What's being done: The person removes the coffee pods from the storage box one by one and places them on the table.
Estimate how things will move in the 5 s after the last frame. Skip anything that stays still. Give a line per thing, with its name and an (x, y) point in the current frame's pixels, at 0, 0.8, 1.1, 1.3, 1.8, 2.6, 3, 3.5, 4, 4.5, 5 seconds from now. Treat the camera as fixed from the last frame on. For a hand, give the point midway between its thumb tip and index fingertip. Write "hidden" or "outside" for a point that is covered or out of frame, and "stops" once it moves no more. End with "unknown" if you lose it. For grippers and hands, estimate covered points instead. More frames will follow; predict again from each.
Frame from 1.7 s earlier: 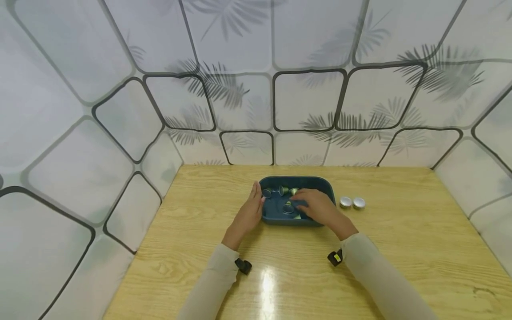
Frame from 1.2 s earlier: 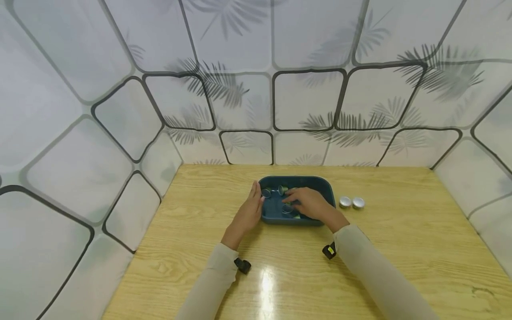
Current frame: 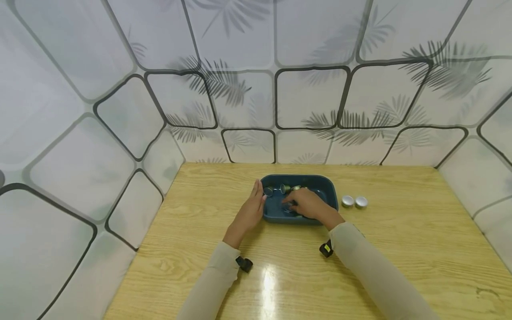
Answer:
green coffee pod with silver lid: (290, 206) (291, 203) (291, 204) (292, 204) (292, 207) (292, 207) (292, 207) (293, 205) (294, 201) (297, 199) (304, 197)
right hand: (284, 206) (286, 203) (288, 203) (289, 204) (287, 206) (288, 205) (288, 208) (288, 205) (290, 202) (295, 199) (302, 197)

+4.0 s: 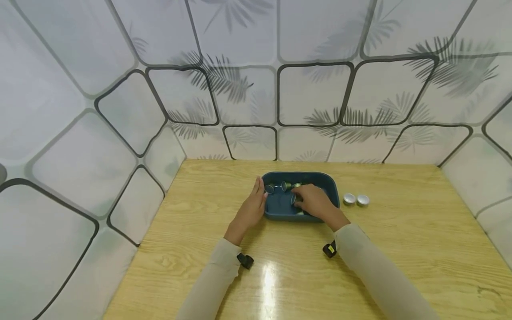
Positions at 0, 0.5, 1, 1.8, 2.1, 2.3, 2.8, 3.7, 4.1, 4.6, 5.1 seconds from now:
green coffee pod with silver lid: (295, 199) (299, 197) (305, 194) (327, 198) (334, 198) (336, 198) (350, 196) (370, 194) (378, 194) stops
right hand: (292, 200) (296, 197) (303, 195) (325, 199) (331, 199) (334, 198) (347, 196) (366, 194) (374, 195) stops

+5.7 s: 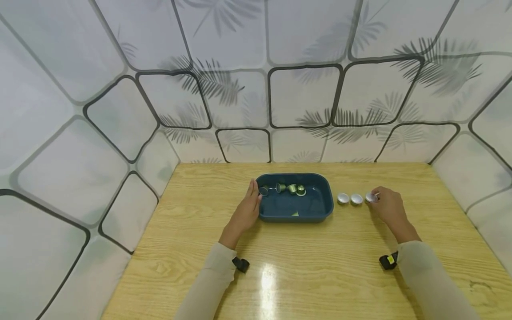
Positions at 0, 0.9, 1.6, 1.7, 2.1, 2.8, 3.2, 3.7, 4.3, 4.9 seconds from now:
right hand: (369, 199) (376, 199) (380, 199) (376, 198) (361, 197) (331, 198) (315, 205) (306, 207) (299, 211) (296, 215)

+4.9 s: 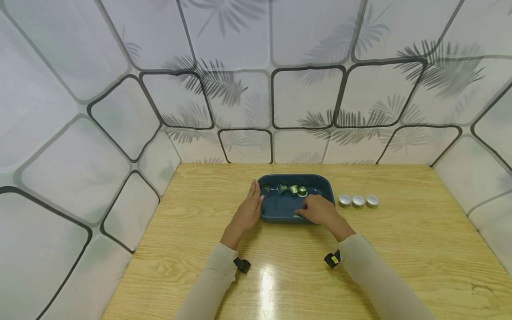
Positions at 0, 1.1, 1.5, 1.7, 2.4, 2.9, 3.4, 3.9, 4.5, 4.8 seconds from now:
green coffee pod with silver lid: (298, 215) (299, 213) (298, 211) (297, 209) (299, 209) (299, 208) (298, 205) (299, 203) (301, 200) (305, 199)
right hand: (298, 216) (295, 216) (294, 211) (294, 209) (295, 207) (296, 206) (297, 205) (298, 203) (300, 200) (303, 200)

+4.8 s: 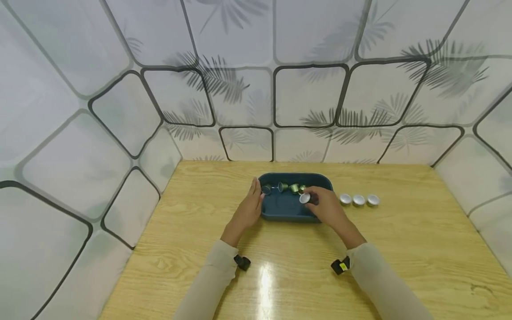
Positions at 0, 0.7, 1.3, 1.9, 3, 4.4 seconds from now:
green coffee pod with silver lid: (306, 198) (313, 199) (322, 201) (330, 203) (344, 205) (365, 205)
right hand: (304, 199) (312, 199) (320, 201) (328, 203) (342, 206) (362, 203)

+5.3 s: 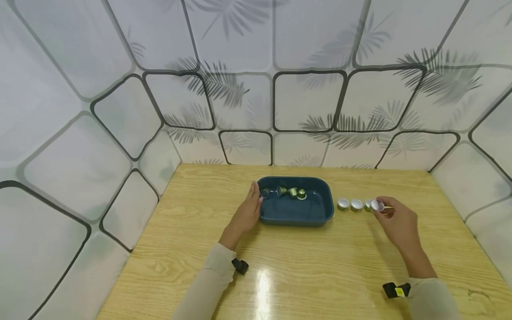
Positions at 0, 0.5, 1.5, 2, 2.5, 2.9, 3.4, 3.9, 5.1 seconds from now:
green coffee pod with silver lid: (378, 205) (383, 206) (389, 203) (389, 204) (388, 206) (387, 206) stops
right hand: (374, 205) (380, 204) (387, 202) (386, 204) (385, 207) (384, 207) (384, 208) (383, 207) (397, 206)

